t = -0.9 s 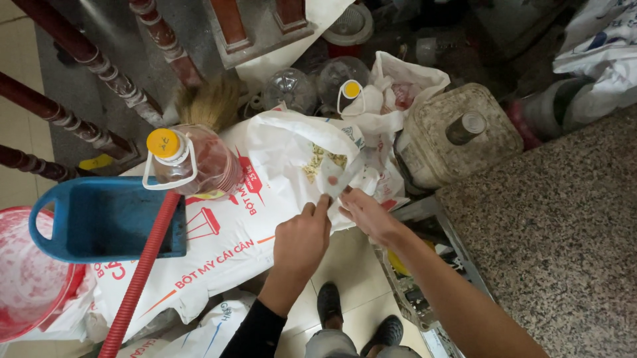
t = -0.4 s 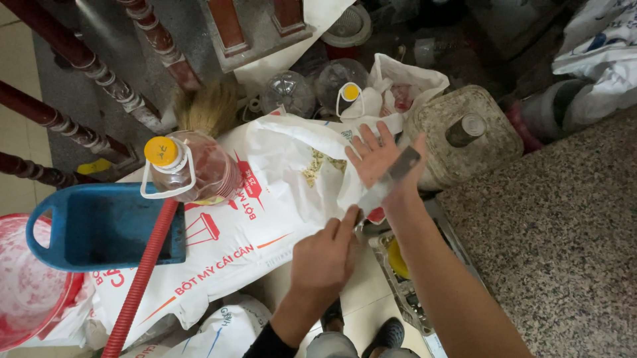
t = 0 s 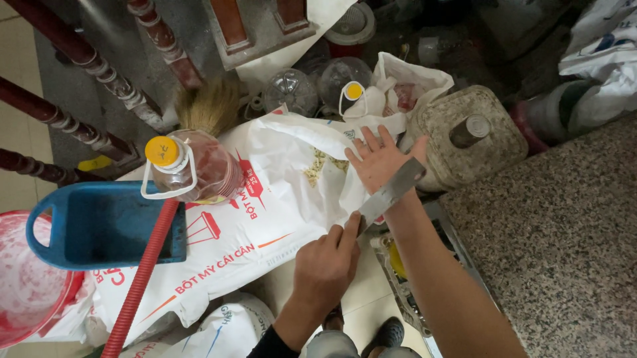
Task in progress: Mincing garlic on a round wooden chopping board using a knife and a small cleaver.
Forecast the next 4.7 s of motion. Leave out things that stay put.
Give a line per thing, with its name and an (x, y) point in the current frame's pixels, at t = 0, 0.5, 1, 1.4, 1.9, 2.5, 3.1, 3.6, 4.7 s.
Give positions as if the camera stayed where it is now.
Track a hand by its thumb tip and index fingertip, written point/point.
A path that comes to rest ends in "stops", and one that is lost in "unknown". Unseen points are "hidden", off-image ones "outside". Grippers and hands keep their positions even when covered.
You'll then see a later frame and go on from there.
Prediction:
small cleaver with black handle: (378, 202) (370, 191) (334, 171) (372, 195) (336, 171) (304, 193) (290, 191) (292, 208) (514, 266)
left hand: (355, 245)/(355, 212) (348, 232)/(348, 203) (327, 205)/(324, 183) (349, 238)/(352, 209) (326, 210)/(324, 188) (302, 202)/(306, 207) (291, 201)/(296, 208) (300, 225)/(303, 235) outside
right hand: (428, 136)/(377, 127) (425, 138)/(379, 129) (422, 136)/(370, 134) (422, 152)/(375, 140) (416, 161)/(367, 152) (349, 150)/(326, 162) (323, 178)/(334, 176) (357, 182)/(363, 163) outside

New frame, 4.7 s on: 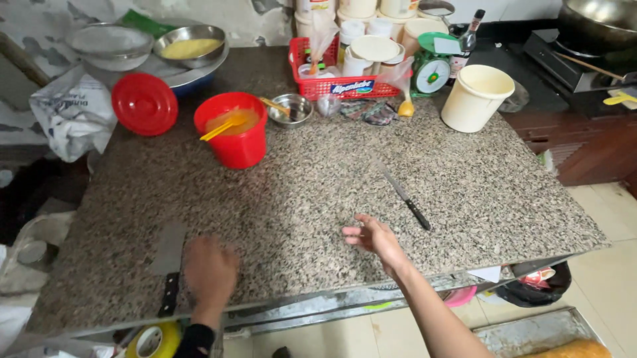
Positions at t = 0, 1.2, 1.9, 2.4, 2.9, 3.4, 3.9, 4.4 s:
red plastic bucket with yellow spatula: (234, 130) (228, 103) (233, 113) (233, 113) (233, 113) (233, 113) (233, 113) hidden
long thin knife with black handle: (404, 197) (404, 197) (404, 197) (373, 195) (265, 224) (214, 248) hidden hidden
left hand: (230, 250)/(215, 236) (257, 116)/(218, 128) (381, 178)/(374, 167) (394, 202)/(386, 205) (279, 243)/(275, 248) (227, 271)/(212, 273) (550, 274)/(541, 241) outside
right hand: (369, 219)/(355, 217) (340, 120)/(321, 128) (413, 169)/(418, 173) (395, 211)/(393, 213) (359, 237)/(356, 241) (383, 233)/(379, 232) (483, 238)/(456, 231) outside

